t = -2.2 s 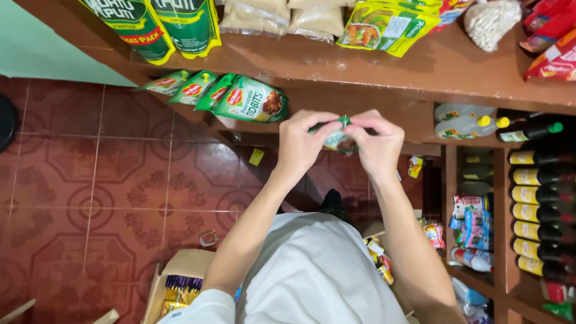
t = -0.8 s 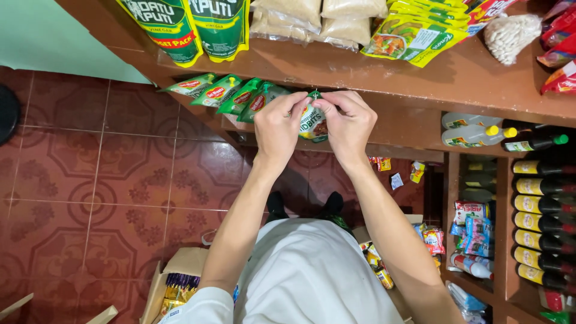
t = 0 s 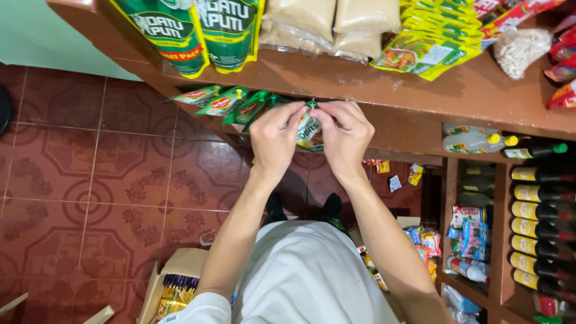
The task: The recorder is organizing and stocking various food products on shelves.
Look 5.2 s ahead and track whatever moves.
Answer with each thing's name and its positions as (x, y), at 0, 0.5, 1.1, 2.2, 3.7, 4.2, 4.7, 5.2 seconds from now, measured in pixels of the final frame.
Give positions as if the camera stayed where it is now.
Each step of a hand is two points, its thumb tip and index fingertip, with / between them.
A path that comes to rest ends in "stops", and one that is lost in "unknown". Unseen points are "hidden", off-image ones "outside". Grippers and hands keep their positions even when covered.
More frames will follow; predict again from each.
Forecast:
left hand: (303, 109)/(300, 102) (304, 110)/(302, 103) (308, 111)/(304, 103) (312, 117)/(306, 105) (386, 161)/(398, 155) (450, 207)/(465, 209) (482, 255)/(485, 253) (498, 124)/(513, 118)
right hand: (314, 109)/(320, 104) (314, 110)/(321, 105) (318, 110)/(323, 107) (316, 111)/(321, 105) (389, 149)/(394, 144) (437, 221)/(434, 221) (441, 251)/(442, 246) (522, 92)/(533, 84)

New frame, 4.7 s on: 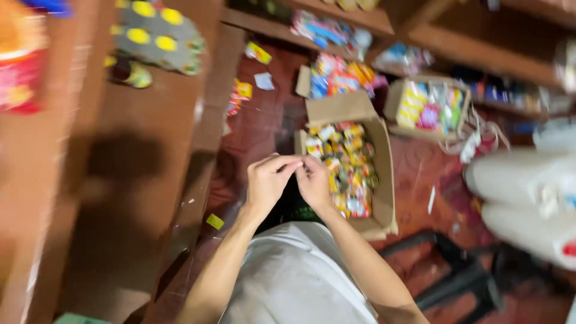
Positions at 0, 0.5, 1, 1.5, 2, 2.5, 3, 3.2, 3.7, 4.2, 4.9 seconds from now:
red Papa banana ketchup pouch: outside outside outside (173, 217) (319, 110) (304, 62) (284, 83) (270, 98) (186, 208) outside outside
yellow push pin: hidden hidden hidden hidden hidden hidden hidden hidden (184, 166) outside outside
left hand: (297, 163)/(297, 157) outside outside (153, 191)/(159, 165) (326, 97)/(323, 86) (308, 40)/(308, 32) (253, 55)/(271, 52) (236, 75)/(256, 77) (145, 212)/(165, 197) outside outside
right hand: (299, 166)/(296, 161) outside outside (135, 195)/(140, 191) (345, 30)/(347, 38) outside outside (322, 12)/(324, 15) (192, 176)/(192, 170) outside outside

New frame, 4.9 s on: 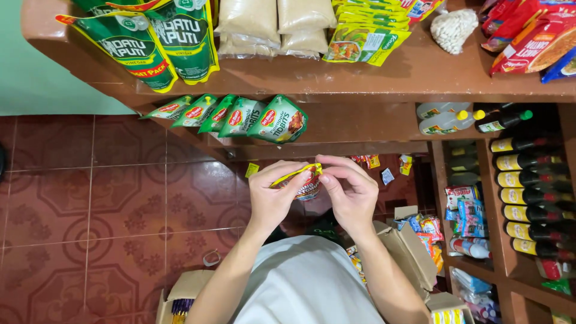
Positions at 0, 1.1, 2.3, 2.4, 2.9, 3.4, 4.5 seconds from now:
red Papa banana ketchup pouch: (306, 183) (303, 128) (303, 128) (303, 127) (302, 125) (302, 120) (295, 119)
yellow push pin: (319, 168) (307, 102) (307, 100) (307, 99) (305, 100) (305, 98) hidden
left hand: (307, 174)/(305, 165) (299, 112)/(295, 103) (300, 108)/(295, 101) (300, 108)/(295, 101) (296, 109)/(291, 107) (297, 107)/(291, 104) (275, 124)/(268, 116)
right hand: (321, 174)/(321, 171) (309, 108)/(310, 107) (309, 105)/(311, 105) (309, 105)/(311, 105) (305, 104)/(305, 102) (306, 101)/(307, 98) (308, 104)/(311, 98)

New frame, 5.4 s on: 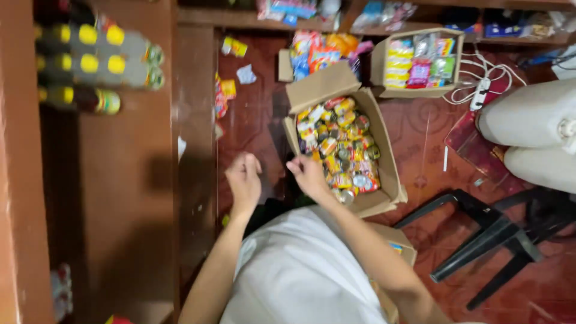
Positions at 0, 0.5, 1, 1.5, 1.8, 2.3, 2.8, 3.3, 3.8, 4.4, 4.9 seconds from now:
yellow Star margarine twin pack sachet: hidden hidden hidden hidden hidden outside outside outside (249, 54) (195, 154) (148, 148)
left hand: (250, 154)/(256, 169) (284, 107)/(286, 97) (250, 89)/(261, 88) (262, 102)/(286, 106) (267, 87)/(297, 91) (253, 3)/outside (248, 15)/(263, 7) (264, 25)/(262, 4) (244, 66)/(245, 54) (181, 145)/(186, 127) (139, 132)/(143, 126)
right hand: (289, 164)/(294, 167) (285, 102)/(287, 96) (256, 96)/(259, 91) (261, 121)/(269, 103) (283, 99)/(292, 78) outside outside outside (287, 32)/(283, 33) (217, 126)/(216, 128) (205, 39)/(209, 34)

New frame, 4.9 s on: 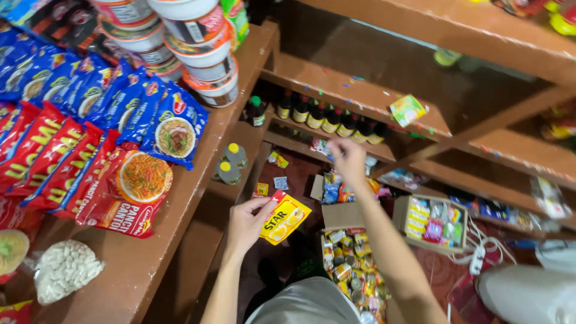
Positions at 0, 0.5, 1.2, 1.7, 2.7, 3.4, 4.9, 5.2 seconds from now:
yellow Star margarine twin pack sachet: (284, 218) (289, 182) (270, 229) outside outside outside outside outside
left hand: (273, 203)/(272, 200) (276, 174)/(276, 172) (257, 218)/(254, 209) outside outside outside outside outside
right hand: (329, 146)/(331, 144) (358, 82)/(356, 76) (347, 108)/(348, 108) (232, 267)/(229, 265) outside outside outside outside

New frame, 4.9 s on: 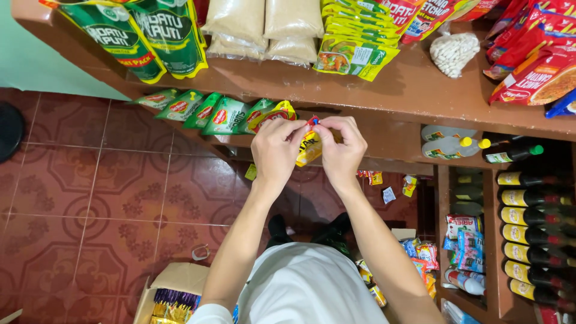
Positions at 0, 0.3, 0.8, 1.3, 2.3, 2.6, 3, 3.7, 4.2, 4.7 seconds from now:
yellow Star margarine twin pack sachet: (309, 144) (305, 136) (298, 136) (297, 136) (303, 135) (303, 130) (304, 129) hidden hidden hidden
blue push pin: (316, 121) (311, 114) (301, 111) (300, 111) (309, 107) (313, 106) (313, 106) hidden hidden hidden
second red Papa banana ketchup pouch: (364, 174) (364, 174) (364, 174) (364, 174) (364, 174) (364, 174) (364, 174) (364, 174) (364, 174) (384, 132)
left hand: (308, 128)/(304, 122) (301, 121)/(299, 117) (291, 119)/(290, 115) (290, 118)/(290, 114) (297, 116)/(282, 117) (295, 132)/(278, 122) (283, 137)/(265, 130) (411, 225)/(409, 218) (421, 167)/(425, 154) (408, 151)/(400, 137)
right hand: (317, 125)/(324, 125) (312, 118)/(316, 115) (301, 116)/(307, 114) (301, 114)/(306, 112) (310, 112)/(316, 109) (314, 122)/(327, 113) (346, 151)/(358, 143) (451, 231)/(453, 231) (440, 180)/(446, 176) (426, 165)/(439, 153)

